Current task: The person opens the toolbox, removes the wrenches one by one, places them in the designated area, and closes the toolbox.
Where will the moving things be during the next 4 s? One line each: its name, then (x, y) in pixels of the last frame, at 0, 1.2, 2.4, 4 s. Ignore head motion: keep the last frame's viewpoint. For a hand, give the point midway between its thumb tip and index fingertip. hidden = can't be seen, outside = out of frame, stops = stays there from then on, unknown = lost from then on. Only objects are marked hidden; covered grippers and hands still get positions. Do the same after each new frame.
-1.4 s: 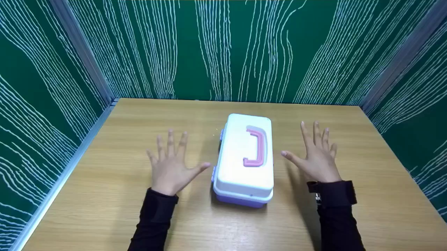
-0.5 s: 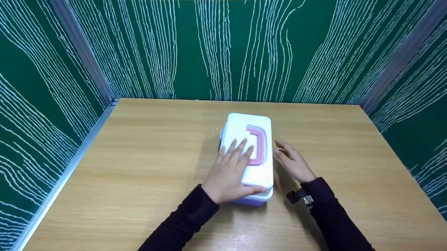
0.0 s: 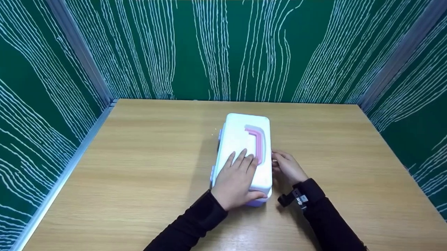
right hand: (277, 151) (280, 154) (287, 146) (277, 161)

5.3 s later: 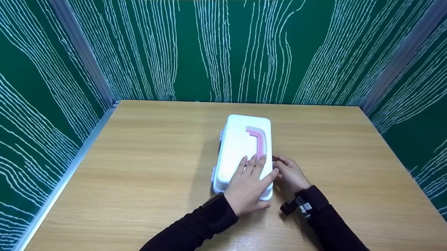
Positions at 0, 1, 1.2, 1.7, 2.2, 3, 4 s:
purple toolbox with white lid: (243, 160) (242, 158) (241, 157) (239, 156) (237, 155) (229, 156) (218, 159)
left hand: (283, 186) (278, 176) (275, 172) (270, 167) (260, 159) (199, 141) (172, 151)

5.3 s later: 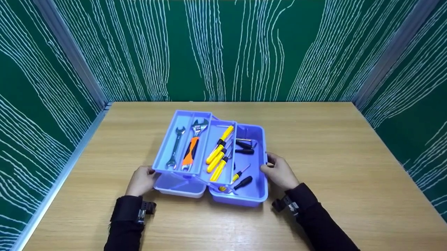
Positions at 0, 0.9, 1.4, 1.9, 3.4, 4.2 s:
silver open-end wrench: (175, 148) (175, 148) (175, 148) (178, 149) (175, 148) (165, 143)
left hand: (171, 171) (167, 122) (189, 136) (188, 145) (187, 143) (182, 137)

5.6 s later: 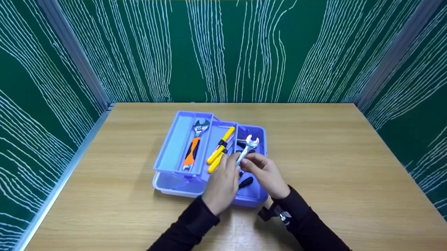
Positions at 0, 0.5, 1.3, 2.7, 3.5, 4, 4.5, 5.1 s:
silver open-end wrench: (240, 160) (244, 162) (282, 142) (291, 154) (284, 155) stops
left hand: (248, 159) (252, 163) (189, 140) (172, 148) stops
right hand: (251, 159) (251, 163) (289, 139) (297, 149) (293, 157) (294, 161) (294, 158) (282, 142)

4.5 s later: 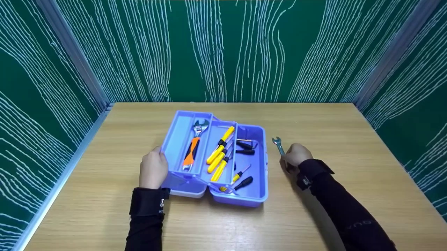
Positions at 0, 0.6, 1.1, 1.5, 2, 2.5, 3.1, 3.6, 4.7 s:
left hand: (172, 149) (172, 149) (173, 149) (172, 149) (172, 140) (194, 121) (210, 144) (206, 146) (205, 141)
right hand: (294, 157) (281, 141) (270, 154) stops

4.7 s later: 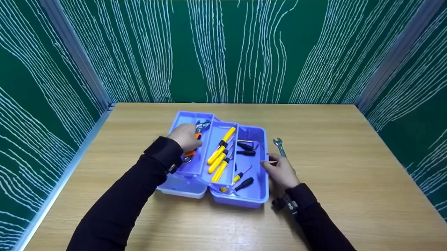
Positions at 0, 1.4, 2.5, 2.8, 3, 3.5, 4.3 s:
orange-handled adjustable wrench: (194, 141) (186, 129) (237, 148) (242, 151) (243, 151) (262, 150) (310, 148)
left hand: (206, 141) (201, 126) (243, 148) (249, 152) (253, 154) (238, 150) (170, 142)
right hand: (271, 157) (271, 156) (251, 144) (249, 148) (251, 147) (269, 143) (313, 140)

